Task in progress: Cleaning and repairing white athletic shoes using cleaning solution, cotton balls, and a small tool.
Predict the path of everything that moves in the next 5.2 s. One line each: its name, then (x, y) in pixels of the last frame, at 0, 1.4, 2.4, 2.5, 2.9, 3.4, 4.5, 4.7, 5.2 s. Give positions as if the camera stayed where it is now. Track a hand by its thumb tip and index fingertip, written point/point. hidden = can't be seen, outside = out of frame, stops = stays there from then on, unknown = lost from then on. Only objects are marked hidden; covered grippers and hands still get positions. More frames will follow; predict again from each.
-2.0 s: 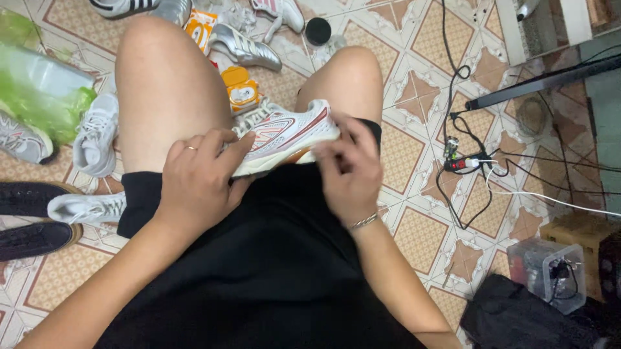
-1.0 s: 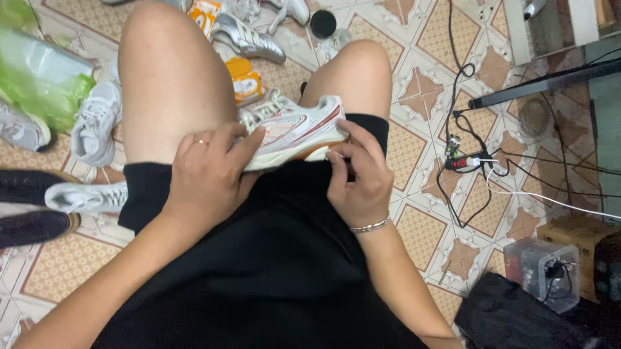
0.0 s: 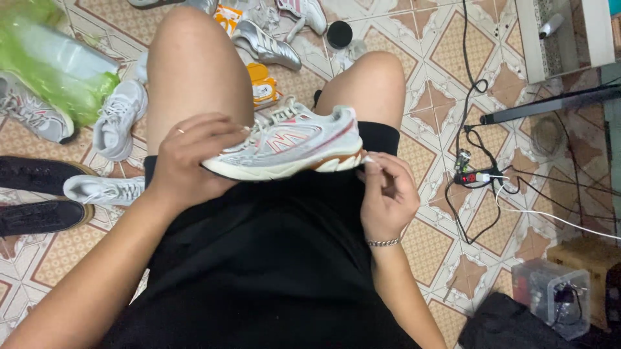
white sneaker with red trim: (286, 143) (343, 155) (402, 169) (404, 171) (407, 168) (427, 175) (299, 142) stops
small cotton piece: (367, 158) hidden (404, 218) (418, 217) (426, 216) (470, 216) (387, 151) (383, 152) (366, 164)
left hand: (245, 169)/(246, 134) (329, 194)/(348, 148) (416, 223)/(401, 137) (421, 225)/(407, 138) (421, 229)/(432, 144) (444, 227)/(481, 144) (333, 176)/(366, 142) stops
right hand: (370, 165)/(372, 160) (357, 183)/(359, 186) (416, 215)/(418, 214) (420, 214)/(421, 211) (430, 215)/(430, 212) (473, 212)/(470, 214) (389, 150)/(386, 151) (377, 155)/(378, 153) (378, 158)/(376, 159)

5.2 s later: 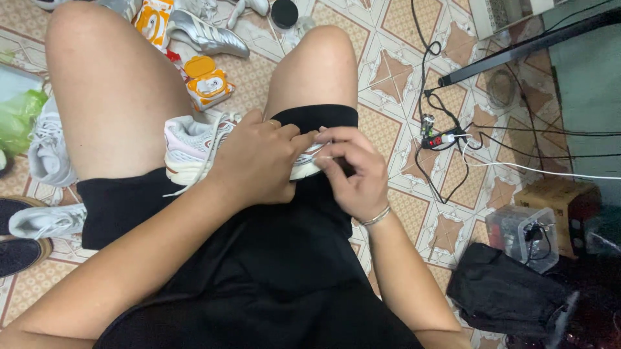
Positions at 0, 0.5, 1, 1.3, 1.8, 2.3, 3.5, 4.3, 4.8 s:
white sneaker with red trim: (241, 147) (241, 147) (243, 147) (246, 146) (249, 148) (266, 149) (300, 182) (300, 170) (305, 173)
small cotton piece: (318, 158) (321, 156) (335, 146) (332, 150) (329, 154) (325, 161) (342, 171) (298, 200) (312, 187)
left hand: (286, 177)/(313, 135) (287, 175)/(311, 133) (287, 173)/(310, 135) (290, 171)/(307, 138) (290, 173)/(302, 145) (250, 193)/(230, 100) (285, 223)/(273, 177) (285, 216)/(269, 165) (287, 218)/(277, 167)
right hand: (330, 149)/(328, 151) (330, 149)/(329, 150) (332, 148)/(332, 149) (329, 149)/(329, 151) (324, 159)/(323, 159) (327, 158)/(330, 156) (336, 170)/(341, 170) (307, 186)/(316, 187) (310, 188)/(316, 188)

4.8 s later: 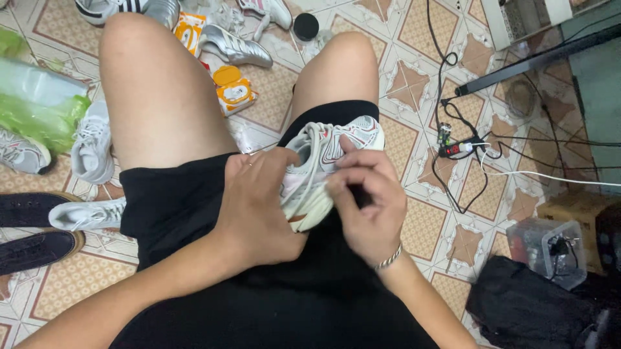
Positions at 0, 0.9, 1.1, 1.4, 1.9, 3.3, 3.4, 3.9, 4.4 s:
white sneaker with red trim: (322, 167) (332, 171) (341, 163) (362, 165) (365, 160) (397, 137) (402, 133) (406, 128) (374, 130)
small cotton piece: (329, 180) (373, 173) (381, 192) (405, 190) (381, 207) (431, 175) (397, 177) (453, 158) (417, 137)
left hand: (304, 211)/(297, 160) (333, 225)/(315, 152) (348, 215)/(335, 137) (368, 212)/(366, 140) (377, 217)/(373, 135) (410, 188)/(439, 96) (417, 187)/(446, 91) (424, 182)/(460, 89) (379, 156)/(426, 69)
right hand: (326, 182)/(332, 181) (380, 173)/(372, 175) (388, 189)/(386, 192) (403, 192)/(404, 192) (407, 191)/(410, 190) (442, 168)/(447, 162) (426, 176)/(427, 167) (456, 153)/(459, 156) (420, 134)/(421, 135)

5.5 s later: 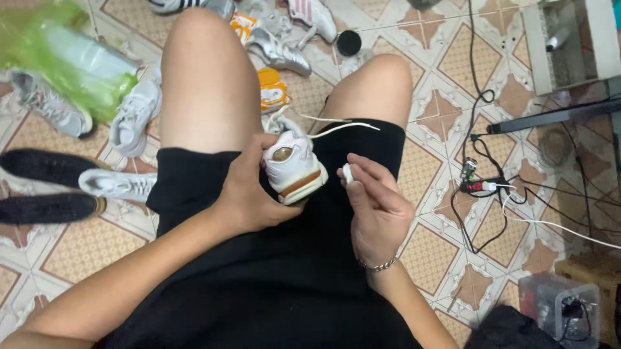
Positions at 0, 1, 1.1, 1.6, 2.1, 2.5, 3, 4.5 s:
white sneaker with red trim: (293, 163) (294, 165) (291, 162) (295, 167) (295, 169) (293, 169) (283, 171) (279, 173)
small cotton piece: (346, 174) (315, 165) (315, 164) (317, 160) (311, 170) (298, 193) (317, 173) (299, 188)
left hand: (308, 200)/(282, 142) (304, 200)/(287, 161) (305, 200)/(287, 162) (303, 203)/(290, 166) (305, 204)/(293, 169) (301, 209)/(295, 167) (295, 224)/(279, 167) (292, 218)/(277, 182)
right hand: (350, 182)/(349, 165) (320, 168)/(321, 163) (312, 175)/(313, 169) (318, 172)/(319, 170) (312, 173)/(314, 169) (307, 182)/(312, 177) (319, 172)/(319, 170) (293, 196)/(295, 194)

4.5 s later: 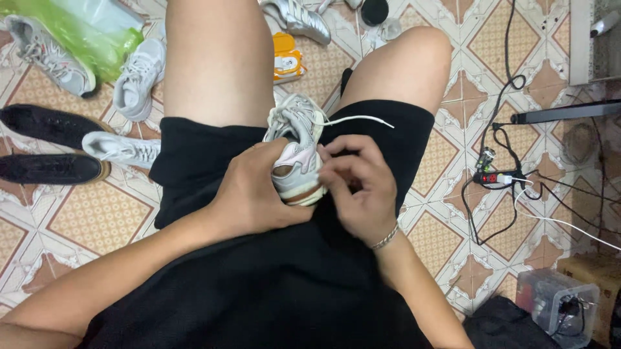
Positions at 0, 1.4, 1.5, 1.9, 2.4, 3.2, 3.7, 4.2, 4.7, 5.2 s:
white sneaker with red trim: (296, 153) (195, 187) (202, 174) (207, 138) stops
small cotton piece: (318, 173) (422, 77) (421, 51) (386, 17) hidden hidden hidden hidden hidden hidden
red and white cotton packet: hidden (238, 41) (238, 41) (238, 41) (238, 41) outside outside outside outside outside
left hand: (308, 203)/(295, 163) (110, 217)/(86, 223) (89, 183)/(82, 200) (140, 146)/(123, 155) (188, 27)/(192, 24) outside outside outside outside outside
right hand: (312, 180)/(313, 179) (432, 82)/(434, 82) (427, 58)/(431, 53) (393, 17)/(389, 7) (351, 51)/(346, 47) outside outside outside outside outside

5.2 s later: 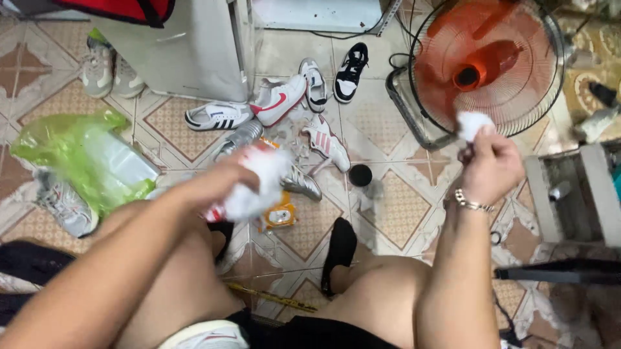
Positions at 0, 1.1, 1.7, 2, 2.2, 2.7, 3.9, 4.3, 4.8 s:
white sneaker with red trim: (204, 337) (204, 337) (204, 337) (204, 337) (204, 337) (204, 337) (204, 337) (204, 337) outside
red and white cotton packet: (231, 189) (141, 101) stops
large white cotton wad: (260, 182) (191, 144) stops
small cotton piece: (474, 125) (357, 158) (282, 153) (281, 174) (284, 177) (286, 177) (381, 144) (380, 133) (416, 230)
white plastic solution bottle: hidden (180, 185) (195, 141) (186, 153) (173, 144) (179, 144) (185, 196) (175, 210) (175, 243)
left hand: (258, 182)/(272, 157) (196, 186)/(178, 181) (219, 145)/(189, 126) (224, 161)/(215, 144) (227, 164)/(224, 144) (229, 172)/(236, 148) (196, 204)/(180, 190) (177, 233)/(168, 202) outside
right hand: (464, 133)/(461, 141) (350, 162)/(359, 141) (286, 167)/(286, 143) (264, 178)/(276, 144) (262, 179)/(275, 146) (264, 178)/(275, 145) (365, 144)/(380, 126) (376, 131)/(384, 116) (410, 230)/(424, 217)

